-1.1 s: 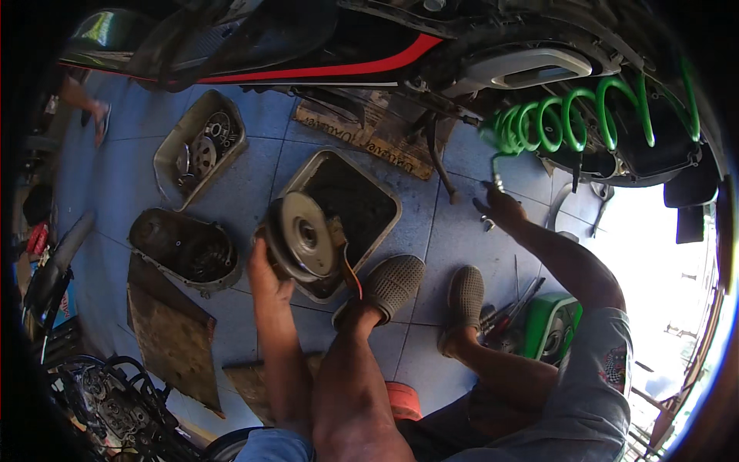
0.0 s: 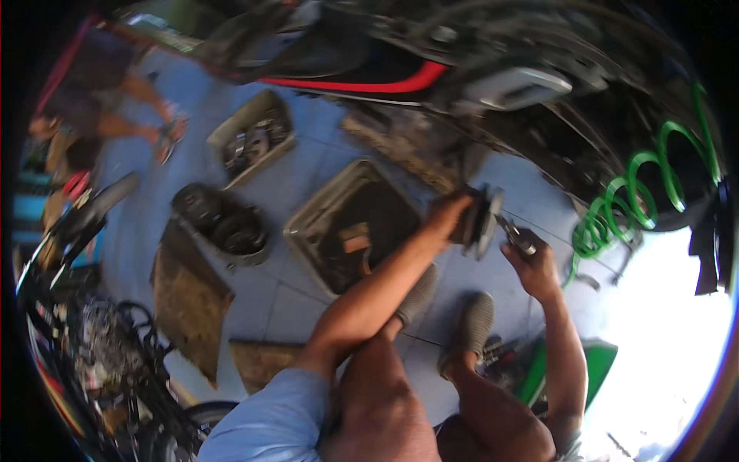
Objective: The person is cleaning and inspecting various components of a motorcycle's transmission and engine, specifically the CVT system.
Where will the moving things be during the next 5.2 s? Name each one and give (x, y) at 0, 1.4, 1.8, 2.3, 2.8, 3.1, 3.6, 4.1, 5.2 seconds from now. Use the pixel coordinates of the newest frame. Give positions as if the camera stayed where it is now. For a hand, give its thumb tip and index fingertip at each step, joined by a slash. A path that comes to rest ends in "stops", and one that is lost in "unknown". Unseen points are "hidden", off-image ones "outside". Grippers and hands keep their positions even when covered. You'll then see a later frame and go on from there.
round metal CVT clutch pulley: (482, 221) (477, 225) (485, 238) (491, 248) (499, 253) (492, 243) (490, 238) (465, 234) (422, 220)
air blow gun with green coiled hose: (516, 238) (509, 266) (517, 245) (518, 275) (527, 282) (522, 274) (526, 256) (531, 268) (524, 287)
left hand: (471, 197)/(479, 200) (466, 200)/(477, 203) (472, 212)/(481, 210) (483, 222)/(488, 227) (488, 225)/(496, 227) (481, 218)/(488, 220) (480, 216)/(486, 218) (448, 214)/(458, 214) (425, 217)/(415, 171)
right hand: (506, 248)/(513, 238) (501, 275)/(510, 268) (504, 258)/(513, 229) (507, 287)/(515, 251) (514, 292)/(521, 260) (514, 281)/(521, 266) (519, 268)/(528, 244) (522, 281)/(532, 253) (522, 306)/(528, 265)

